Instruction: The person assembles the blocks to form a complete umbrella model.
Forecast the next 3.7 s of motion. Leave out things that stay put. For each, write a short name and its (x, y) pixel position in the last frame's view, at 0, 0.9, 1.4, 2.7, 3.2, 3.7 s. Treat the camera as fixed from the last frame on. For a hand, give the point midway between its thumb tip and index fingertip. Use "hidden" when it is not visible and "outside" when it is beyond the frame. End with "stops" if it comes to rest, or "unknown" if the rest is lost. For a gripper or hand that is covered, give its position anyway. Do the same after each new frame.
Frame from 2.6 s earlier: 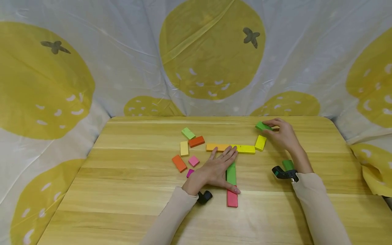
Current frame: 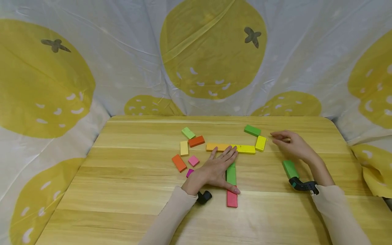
green rectangular block: (290, 169) (291, 170) (288, 167) (271, 140) (245, 123) (236, 126)
right hand: (268, 138) (287, 159) (286, 170) (267, 140) (242, 124) (232, 126)

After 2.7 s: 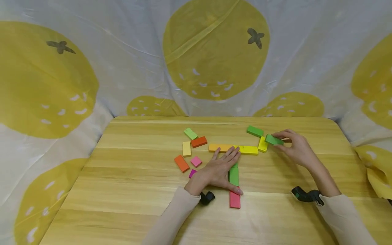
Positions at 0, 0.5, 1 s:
green rectangular block: (274, 141) (248, 124) (238, 127)
right hand: (270, 141) (244, 124) (234, 126)

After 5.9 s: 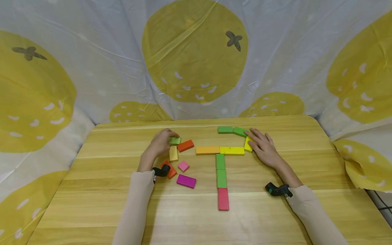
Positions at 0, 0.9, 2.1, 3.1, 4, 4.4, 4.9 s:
light green block: (174, 141) (197, 132) (209, 134) (211, 131) stops
left hand: (169, 141) (194, 134) (205, 136) (207, 133) (207, 133) (197, 132) (185, 145)

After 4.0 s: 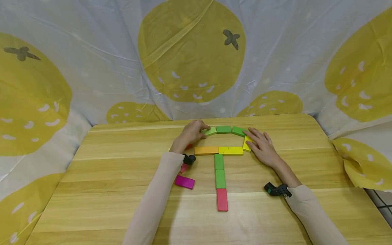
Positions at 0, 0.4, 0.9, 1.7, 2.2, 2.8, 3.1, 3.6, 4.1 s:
dark orange-red block: (185, 146) (185, 146) (185, 145) (190, 141) (196, 138) stops
left hand: (205, 133) (196, 132) (183, 145) (185, 142) (192, 140) (192, 138) (192, 137) (192, 137) (188, 134)

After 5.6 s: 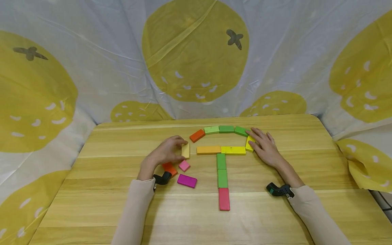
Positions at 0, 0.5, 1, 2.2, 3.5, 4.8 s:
pale cream-yellow block: (186, 150) (190, 148) (191, 147) (191, 146) stops

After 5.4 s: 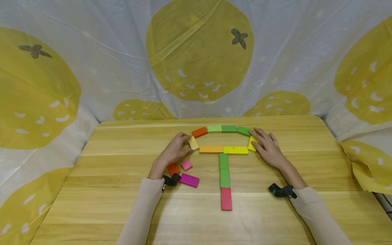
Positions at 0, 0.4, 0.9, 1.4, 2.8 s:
left hand: (188, 144) (197, 147) (200, 150) (200, 149) (193, 143)

